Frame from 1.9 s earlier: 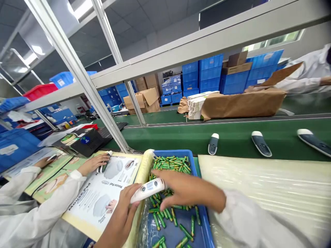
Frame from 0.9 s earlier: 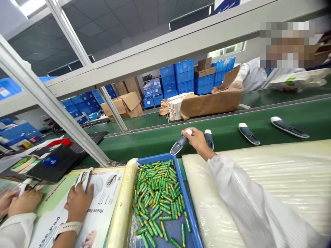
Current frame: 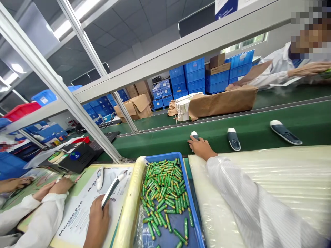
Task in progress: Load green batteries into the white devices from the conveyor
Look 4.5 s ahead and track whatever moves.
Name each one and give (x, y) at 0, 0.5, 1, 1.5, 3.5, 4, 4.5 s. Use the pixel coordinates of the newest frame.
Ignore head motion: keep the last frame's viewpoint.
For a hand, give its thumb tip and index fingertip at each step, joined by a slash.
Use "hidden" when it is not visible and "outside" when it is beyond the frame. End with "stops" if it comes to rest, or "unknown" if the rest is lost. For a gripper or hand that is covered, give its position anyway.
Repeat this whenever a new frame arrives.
white and navy thermometer: (195, 140) (256, 132) stops
white and navy thermometer: (113, 189) (137, 198) (146, 158) (196, 139) (230, 135) stops
white and navy thermometer: (100, 178) (100, 178) (100, 177) (101, 176) (201, 133) (205, 140) (210, 139)
white and navy thermometer: hidden (93, 177) (93, 177) (93, 177) (101, 184) (115, 193) (140, 211)
left hand: (107, 199)/(107, 196) (128, 203)/(132, 191) (106, 180)/(98, 176) (105, 177)/(98, 178) (106, 188)/(97, 188) unknown
right hand: (191, 144)/(188, 143) (156, 196)/(150, 189) (159, 164)/(159, 153) (191, 132)/(196, 131) (197, 124)/(201, 131) (202, 145)/(207, 136) (153, 201)/(145, 198)

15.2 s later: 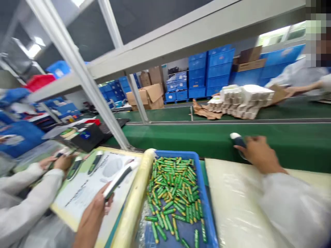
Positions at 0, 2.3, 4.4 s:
white and navy thermometer: (240, 145) (323, 152) hidden
white and navy thermometer: (95, 163) (146, 213) (239, 149)
white and navy thermometer: (74, 167) (74, 167) (163, 167)
right hand: (232, 144)/(237, 142) (164, 208)/(155, 201) (170, 173)/(164, 165)

